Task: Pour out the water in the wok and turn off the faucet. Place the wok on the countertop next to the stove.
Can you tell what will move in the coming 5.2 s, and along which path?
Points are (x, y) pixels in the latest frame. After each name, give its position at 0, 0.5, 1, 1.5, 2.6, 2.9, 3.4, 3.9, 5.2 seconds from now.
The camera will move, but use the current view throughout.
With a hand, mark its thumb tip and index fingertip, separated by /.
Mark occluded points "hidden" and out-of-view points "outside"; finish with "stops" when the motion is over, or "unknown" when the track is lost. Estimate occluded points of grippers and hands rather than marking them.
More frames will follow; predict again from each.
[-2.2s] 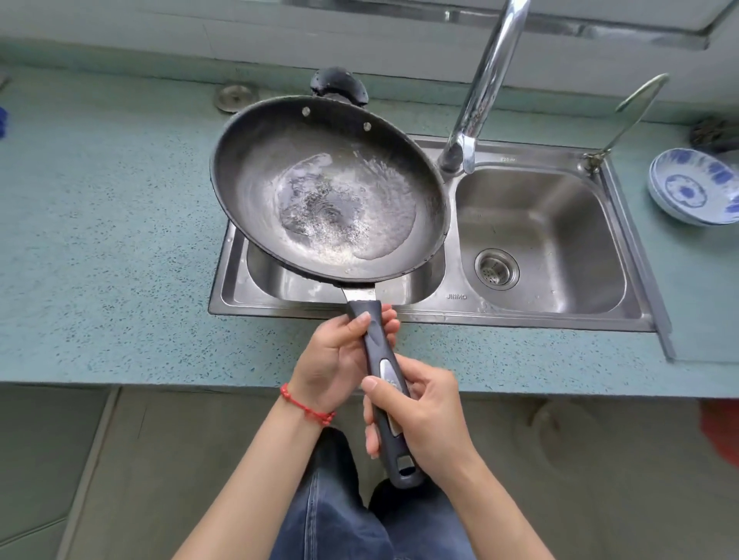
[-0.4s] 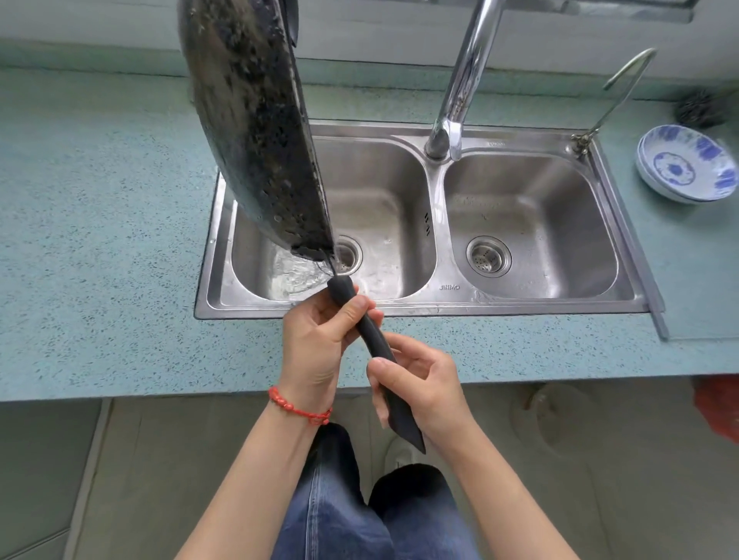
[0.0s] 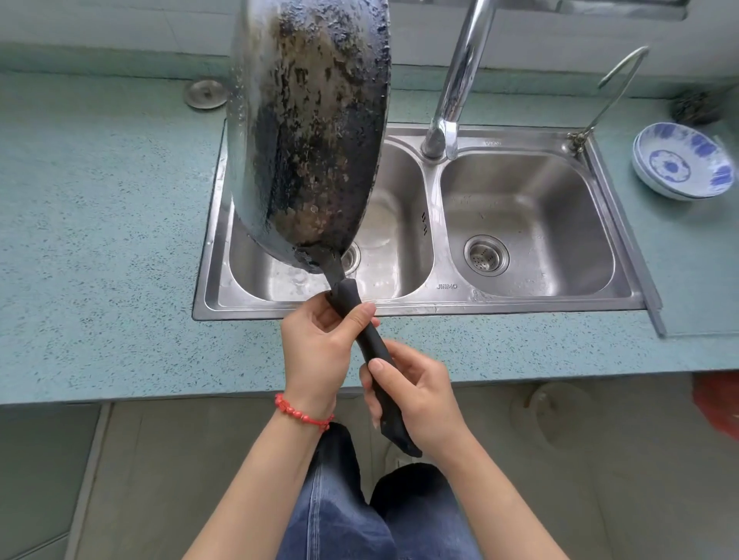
dark metal wok with black handle: (312, 133) (346, 147) (338, 146) (292, 143) (239, 136) (219, 128) (225, 174) (45, 430) hidden
left hand: (372, 301)/(365, 302) (381, 305)/(371, 298) (379, 306)/(369, 299) (365, 299)/(370, 307) (341, 294)/(349, 287) (323, 283)/(335, 277) (356, 294)/(371, 307) (297, 432)/(316, 444) unknown
right hand: (369, 360)/(366, 375) (369, 368)/(366, 387) (369, 365)/(367, 384) (365, 363)/(353, 348) (322, 368)/(324, 350) (307, 356)/(310, 363) (373, 369)/(387, 370) (345, 520)/(369, 508) unknown

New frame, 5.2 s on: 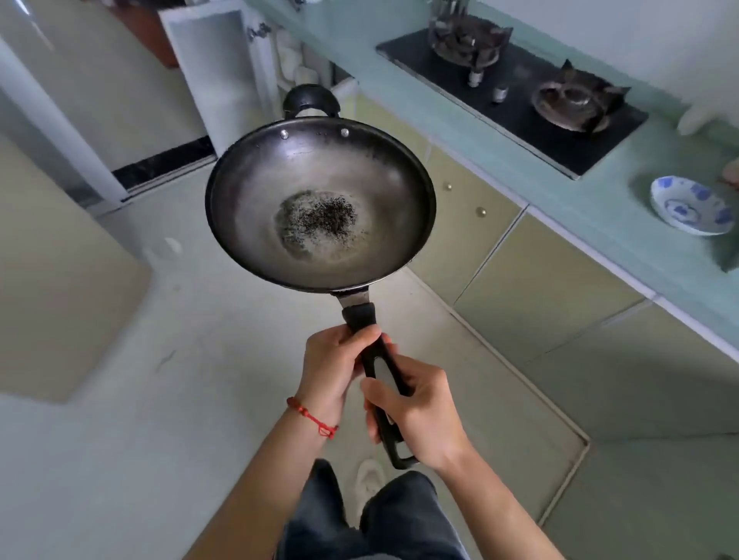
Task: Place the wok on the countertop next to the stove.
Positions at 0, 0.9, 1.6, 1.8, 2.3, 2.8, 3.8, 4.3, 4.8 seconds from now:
dark metal wok with black handle: (321, 208) (30, 72) outside outside outside outside outside outside outside
left hand: (380, 328)/(388, 339) (129, 163)/(137, 169) (128, 49)/(135, 55) (131, 34)/(137, 42) outside/(133, 6) outside outside outside (342, 5)/(340, 4)
right hand: (367, 379)/(372, 394) (106, 186)/(106, 189) (113, 57)/(112, 57) (115, 39)/(115, 41) (104, 1)/(103, 6) outside outside outside outside

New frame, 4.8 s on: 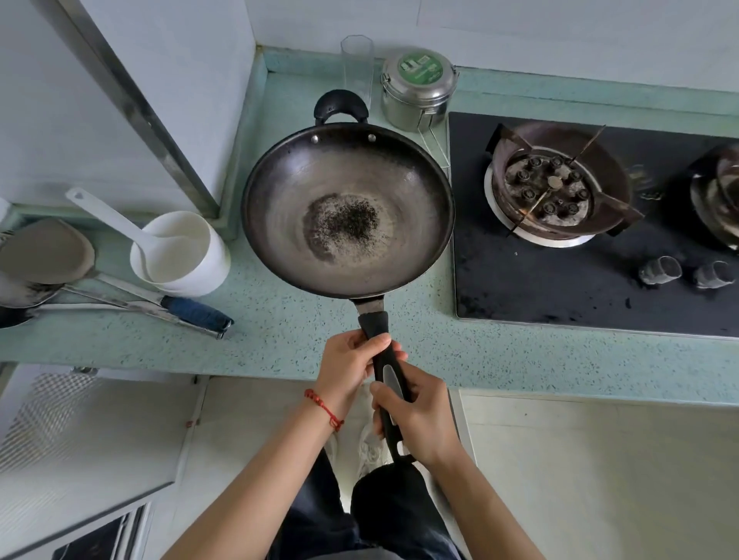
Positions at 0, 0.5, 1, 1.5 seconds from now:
dark metal wok with black handle: (348, 214) (354, 175) (352, 169) (347, 173)
left hand: (390, 336)/(396, 346) (408, 284)/(415, 293) (430, 264)/(436, 276) (424, 277)/(415, 278)
right hand: (373, 381)/(379, 394) (401, 322)/(407, 334) (432, 298)/(431, 302) (441, 293)/(438, 292)

